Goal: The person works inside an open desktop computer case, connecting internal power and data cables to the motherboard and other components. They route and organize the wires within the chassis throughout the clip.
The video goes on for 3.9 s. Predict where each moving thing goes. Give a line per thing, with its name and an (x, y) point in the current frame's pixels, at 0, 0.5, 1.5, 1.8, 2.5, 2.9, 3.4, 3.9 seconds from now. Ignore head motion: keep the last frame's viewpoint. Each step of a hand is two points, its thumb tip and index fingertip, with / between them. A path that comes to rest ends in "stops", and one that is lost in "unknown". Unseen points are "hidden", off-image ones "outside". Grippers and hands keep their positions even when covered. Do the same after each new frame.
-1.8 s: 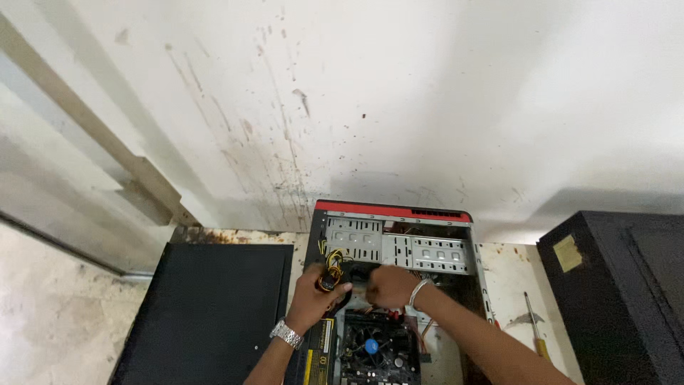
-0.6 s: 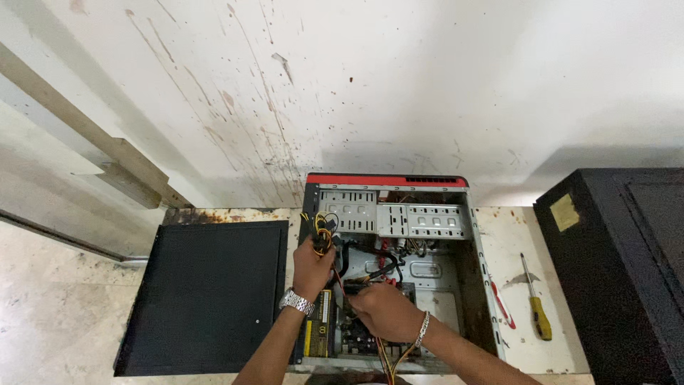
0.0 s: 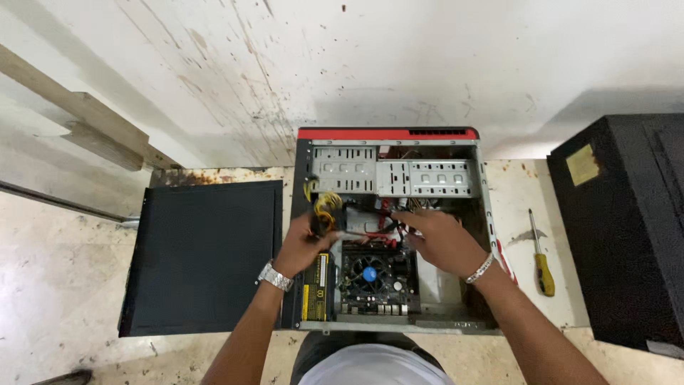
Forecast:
bundle of yellow, red and black power cables: (324, 217) (336, 233) (332, 229) (328, 220) (321, 207) (314, 211) (316, 205) (314, 200)
left hand: (338, 228)/(333, 231) (343, 241)/(344, 226) (342, 240)/(343, 216) (335, 234)/(336, 211) (326, 216)/(315, 194) (330, 229)/(319, 203) (330, 218)/(318, 201) (328, 209)/(317, 200)
right hand: (411, 235)/(395, 216) (377, 213)/(364, 208) (351, 225)/(333, 207) (355, 215)/(341, 200) (335, 213)/(347, 185) (332, 227)/(332, 231) (348, 223)/(348, 222) (340, 222)/(333, 224)

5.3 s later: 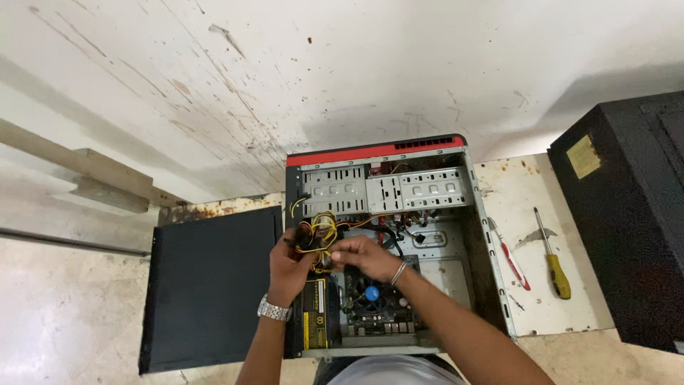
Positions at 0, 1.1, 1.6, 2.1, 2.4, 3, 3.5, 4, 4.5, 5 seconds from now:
bundle of yellow, red and black power cables: (317, 235) (317, 237) (318, 233) (318, 238) (327, 238) (331, 233) (334, 238) (330, 232) (332, 235) (333, 239)
left hand: (314, 245)/(307, 226) (315, 244)/(312, 222) (321, 248)/(315, 220) (323, 253)/(308, 212) (318, 265)/(302, 209) (331, 254)/(309, 219) (351, 255)/(349, 255) (336, 248)/(339, 241) (342, 242)/(331, 257) (331, 257)/(321, 243)
right hand: (332, 254)/(327, 258) (340, 244)/(338, 238) (336, 240)/(343, 220) (320, 251)/(321, 240) (324, 251)/(327, 249) (343, 237)/(332, 234) (339, 236)/(333, 232) (343, 238)/(347, 221) (343, 256)/(353, 233) (358, 286)/(354, 278)

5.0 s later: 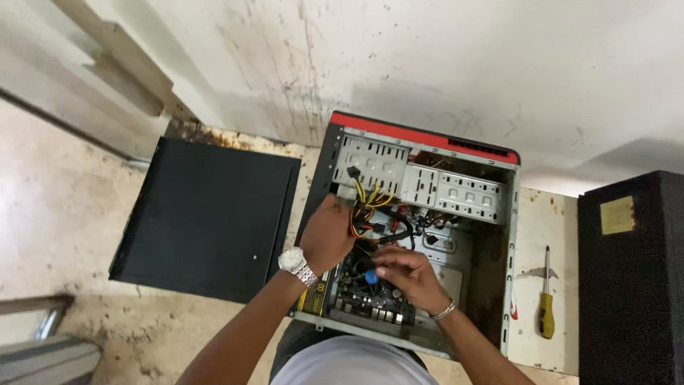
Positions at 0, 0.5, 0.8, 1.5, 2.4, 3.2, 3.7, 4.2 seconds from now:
bundle of yellow, red and black power cables: (364, 214) (353, 208) (357, 212) (353, 212) (372, 234) (351, 210) (355, 212) (361, 230)
left hand: (356, 231)/(349, 214) (353, 217)/(346, 209) (354, 222)/(348, 223) (357, 229)/(345, 229) (366, 240)/(375, 235) (346, 231)/(346, 211) (342, 227)/(349, 210) (343, 232)/(365, 222)
right hand: (377, 269)/(376, 260) (373, 271)/(373, 267) (379, 262)/(378, 255) (370, 225)/(367, 218) (368, 228)/(376, 226) (341, 241)/(347, 242) (340, 248)/(346, 241) (368, 252)/(355, 243)

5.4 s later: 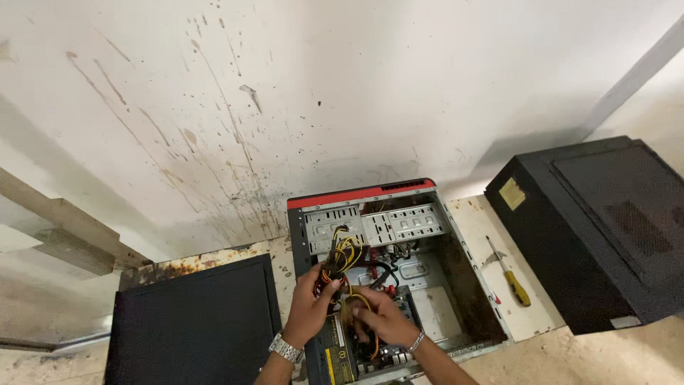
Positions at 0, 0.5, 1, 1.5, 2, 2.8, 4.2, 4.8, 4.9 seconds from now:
bundle of yellow, red and black power cables: (338, 266) (353, 275) (352, 283) (350, 277) (344, 287) (341, 280) (336, 276) (328, 270) (332, 270)
left hand: (338, 280)/(335, 266) (349, 289)/(346, 271) (344, 285)/(349, 278) (351, 278)/(352, 273) (339, 293)/(340, 274) (338, 278)/(337, 284) (322, 279)/(331, 272) (324, 276)/(325, 275) (323, 276)/(323, 280)
right hand: (351, 310)/(339, 294) (359, 320)/(365, 325) (339, 262)/(338, 258) (344, 258)/(360, 227) (344, 265)/(334, 255) (329, 280)/(337, 289) (342, 277)/(347, 278) (328, 276)/(324, 267) (328, 283)/(328, 274)

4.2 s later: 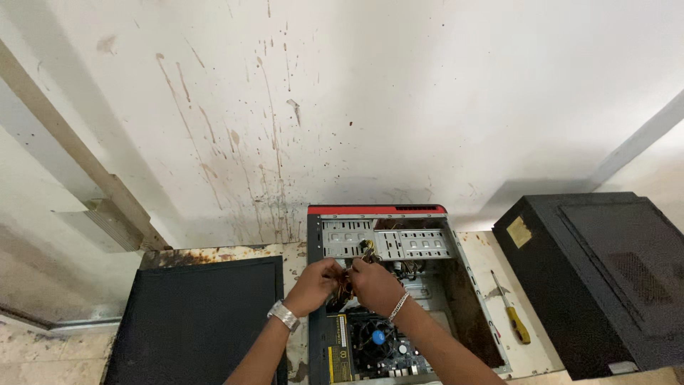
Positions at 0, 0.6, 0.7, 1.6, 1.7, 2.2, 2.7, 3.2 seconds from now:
bundle of yellow, red and black power cables: (347, 278) (343, 270) (347, 269) (366, 271) (369, 273) (373, 262) (363, 273) (355, 261)
left hand: (335, 278)/(344, 273) (337, 275)/(338, 276) (337, 275)/(335, 279) (336, 297)/(332, 298) (338, 304)/(335, 288) (360, 273)/(358, 262) (355, 283)/(360, 259) (378, 269)/(350, 250)
right hand: (353, 280)/(357, 283) (343, 273)/(340, 264) (343, 277)/(344, 270) (382, 271)/(382, 274) (382, 274)/(383, 274) (367, 290)/(364, 281) (377, 280)/(374, 261) (384, 275)/(384, 283)

